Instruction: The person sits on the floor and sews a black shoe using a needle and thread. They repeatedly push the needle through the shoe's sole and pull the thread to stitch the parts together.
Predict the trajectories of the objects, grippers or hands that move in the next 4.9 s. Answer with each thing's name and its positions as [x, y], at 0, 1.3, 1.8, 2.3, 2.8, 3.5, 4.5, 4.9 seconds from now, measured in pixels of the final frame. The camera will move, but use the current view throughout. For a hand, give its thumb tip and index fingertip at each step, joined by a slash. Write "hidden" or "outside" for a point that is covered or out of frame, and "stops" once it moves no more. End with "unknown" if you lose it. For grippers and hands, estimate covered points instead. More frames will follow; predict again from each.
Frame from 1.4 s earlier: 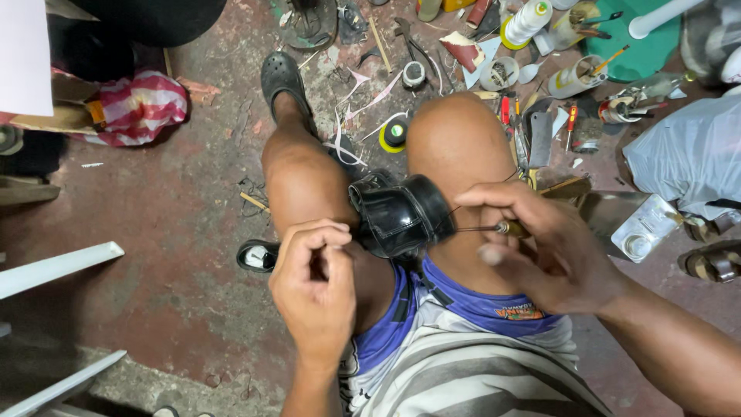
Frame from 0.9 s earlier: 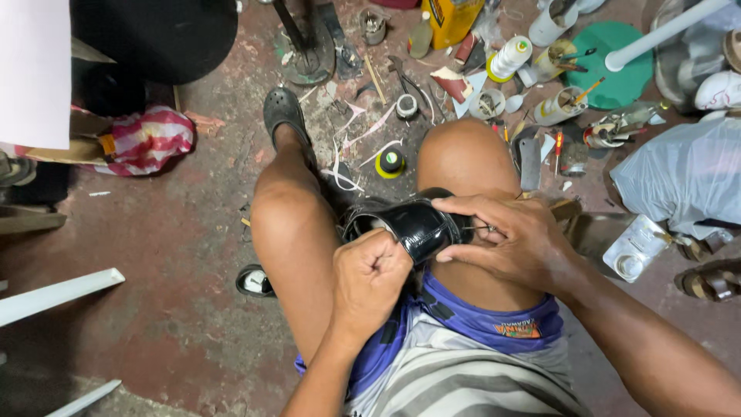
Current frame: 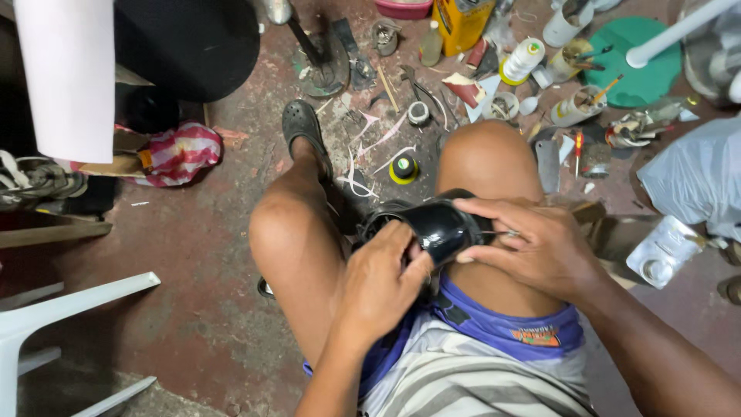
black leather shoe: [426, 229] [397, 235] [400, 241] [399, 252] [409, 235] [388, 219] [385, 222] [391, 220]
sewing awl with wooden handle: [509, 234] [503, 240] [439, 261] [448, 262] [517, 204] [468, 246] [460, 247] [456, 247]
black sewing thread: hidden [430, 242] [445, 234] [457, 228] [459, 236] [454, 212] stops
left hand: [427, 251]/[415, 235] [395, 255]/[413, 238] [428, 264]/[422, 270] [416, 269]/[418, 259] [420, 242]/[415, 245] [413, 234]/[409, 235] [418, 238]/[410, 238] [419, 241]/[398, 258]
right hand: [468, 258]/[462, 198] [464, 249]/[476, 246] [423, 270]/[424, 261] [424, 266]/[434, 261] [532, 190]/[507, 206] [488, 268]/[456, 233] [475, 266]/[446, 229] [478, 262]/[454, 241]

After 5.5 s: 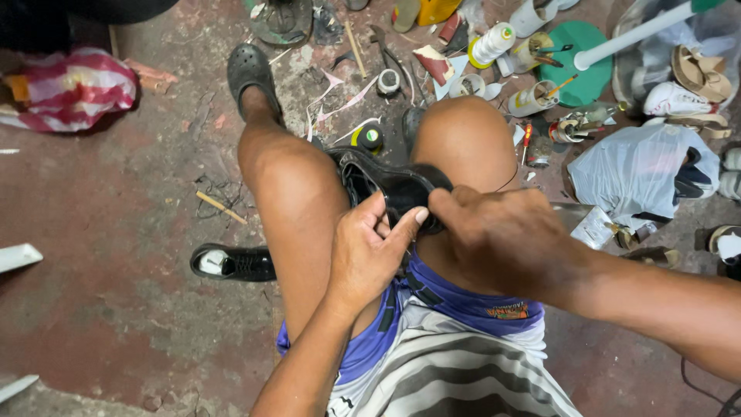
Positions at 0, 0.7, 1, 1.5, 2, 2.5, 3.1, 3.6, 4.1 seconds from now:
black leather shoe: [388, 190] [408, 196] [420, 190] [400, 199] [405, 200] [413, 200] [434, 181] [452, 168] [452, 168]
sewing awl with wooden handle: [486, 218] [498, 212] [496, 212] [505, 207] [514, 202] [523, 197] [543, 212] [510, 211] [491, 258]
black sewing thread: [507, 182] [507, 182] [577, 164] [523, 175] [519, 179] [504, 203] [499, 200] [477, 210] [518, 208]
left hand: [426, 211]/[401, 227] [433, 227]/[427, 212] [369, 221]/[377, 230] [410, 223]/[419, 215] [406, 230]/[410, 226] [410, 213]/[427, 202] [480, 240]/[478, 222] [426, 234]/[432, 196] [421, 246]/[435, 210]
right hand: [440, 240]/[452, 214] [493, 218]/[510, 208] [489, 217]/[502, 205] [468, 231]/[489, 224] [493, 233]/[489, 224] [489, 222]/[546, 187] [504, 229]/[569, 211] [496, 230]/[500, 215] [490, 275]/[489, 266]

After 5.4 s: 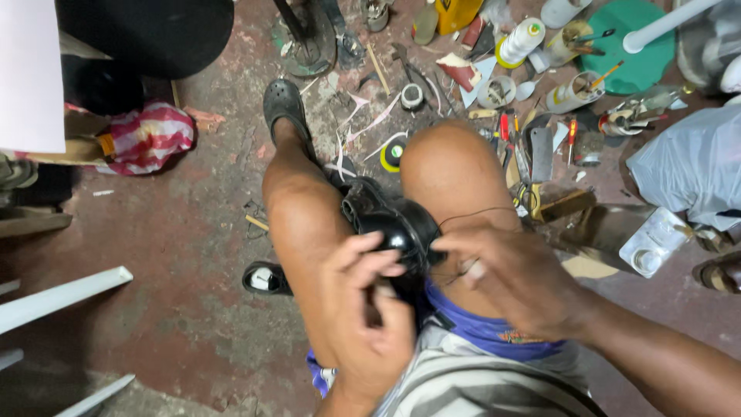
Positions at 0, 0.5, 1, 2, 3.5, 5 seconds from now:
black leather shoe: [391, 225] [402, 240] [395, 234] [397, 239] [391, 234] [379, 209]
sewing awl with wooden handle: [470, 268] [476, 248] [478, 252] [484, 263] hidden [473, 250]
black sewing thread: [463, 217] [462, 255] [343, 283] [303, 289] [307, 280] [299, 273]
left hand: [390, 282]/[379, 243] [405, 260]/[406, 249] [312, 300]/[291, 337] [408, 265]/[409, 258] [402, 270]/[421, 259] [415, 247]/[409, 239]
right hand: [468, 274]/[447, 243] [437, 282]/[434, 215] [432, 279]/[434, 223] [460, 301]/[447, 211] [451, 278]/[451, 291] [498, 268]/[474, 241]

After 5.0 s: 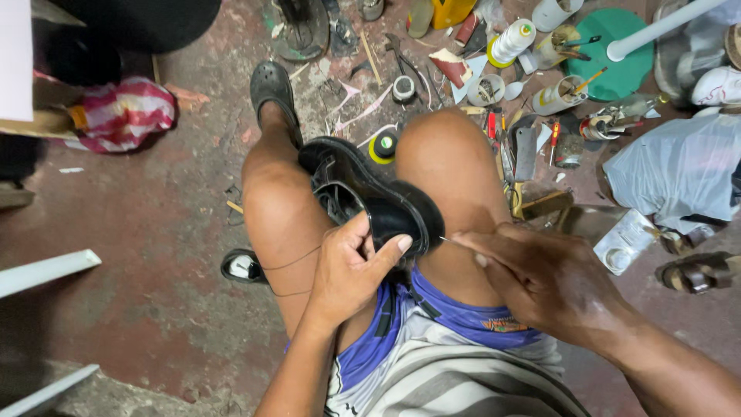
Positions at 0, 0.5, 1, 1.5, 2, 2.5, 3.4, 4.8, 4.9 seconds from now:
black leather shoe: [373, 199] [356, 203] [355, 202] [357, 197] [356, 202] [356, 217] [380, 227] [390, 202] [392, 200]
sewing awl with wooden handle: [463, 244] [430, 238] [432, 240] [434, 242] [436, 245] [438, 248] [455, 245] [476, 234] [474, 233]
black sewing thread: [289, 264] [289, 264] [289, 264] [289, 264] [289, 264] [298, 274] [290, 274] [302, 250] [302, 245]
left hand: [406, 239]/[401, 232] [400, 236]/[388, 233] [407, 233]/[377, 248] [404, 240]/[392, 247] [403, 238]/[392, 246] [240, 296]/[231, 279] [383, 251]/[387, 238] [411, 229]/[417, 224] [409, 227]/[411, 227]
right hand: [487, 263]/[465, 236] [469, 279]/[435, 237] [460, 268]/[436, 231] [452, 264]/[446, 249] [418, 249]/[420, 234] [437, 256]/[446, 246] [455, 254]/[459, 248] [465, 246]/[513, 228] [466, 243]/[518, 223]

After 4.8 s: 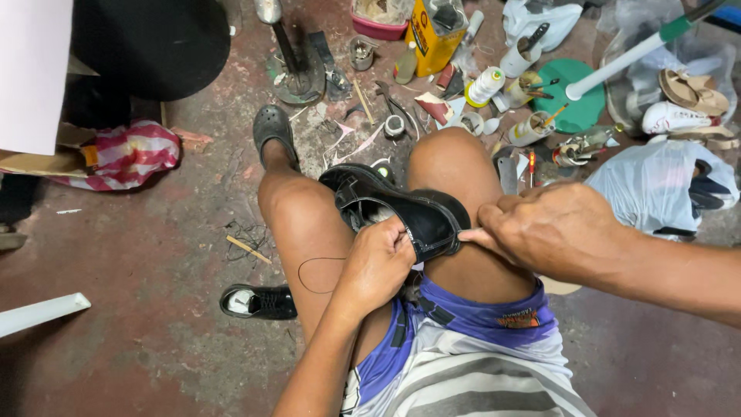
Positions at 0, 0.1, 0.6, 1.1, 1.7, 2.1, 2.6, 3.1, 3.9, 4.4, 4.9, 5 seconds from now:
sewing awl with wooden handle: [475, 233] [473, 232] [464, 226] [483, 221] [505, 217] [479, 247] [441, 286] [439, 289] [437, 293] [427, 298] [440, 280] [443, 276]
black sewing thread: [313, 262] [312, 258] [310, 259] [311, 253] [472, 223] [446, 250] [416, 269] [394, 259] [385, 243] [383, 238] [401, 279] [431, 267]
left hand: [416, 234]/[420, 231] [414, 233]/[415, 235] [405, 228]/[408, 223] [408, 227]/[410, 221] [383, 237]/[388, 224] [437, 266]/[428, 241] [406, 248]/[409, 240] [355, 196]/[362, 156] [329, 171]/[355, 129] [325, 181]/[350, 144] [331, 193]/[354, 162] [353, 214]/[373, 187]
right hand: [466, 243]/[505, 226] [468, 241]/[510, 221] [492, 227]/[486, 214] [486, 241]/[482, 229] [496, 236]/[526, 216] [475, 263]/[496, 250] [440, 307]/[457, 282] [422, 285]/[451, 258] [404, 277]/[396, 261] [399, 259]/[396, 267] [431, 330]/[438, 341] [470, 327]/[474, 332]

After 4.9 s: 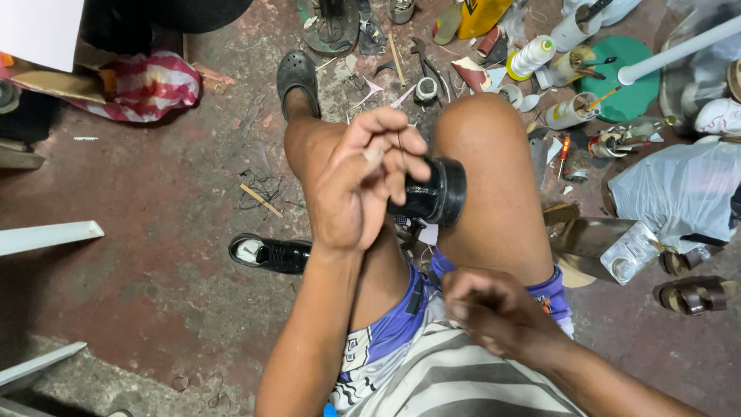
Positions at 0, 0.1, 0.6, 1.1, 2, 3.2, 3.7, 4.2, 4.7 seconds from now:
black leather shoe: [423, 191] [423, 191] [419, 174] [414, 187] [428, 180] [412, 199] [407, 206] stops
sewing awl with wooden handle: [467, 256] [472, 252] [494, 232] [650, 92] [467, 246] [503, 250] [494, 259] [495, 263] [525, 253]
black sewing thread: [426, 249] [462, 240] [478, 231] [500, 177] [500, 148] [353, 254] [326, 249] stops
left hand: [373, 146]/[400, 115] [392, 172]/[416, 146] [473, 249]/[456, 165] [470, 269]/[445, 172] [463, 250]/[429, 167] [307, 251]/[289, 271] [425, 256]/[427, 244] [427, 256]/[439, 246] [428, 255]/[428, 248]
right hand: [453, 304]/[457, 317] [500, 307]/[502, 313] [463, 244]/[465, 217] [655, 93]/[655, 101] [483, 239]/[467, 210] [461, 271]/[471, 227] [456, 274]/[461, 232] [456, 275]/[463, 231] [513, 284]/[507, 199]

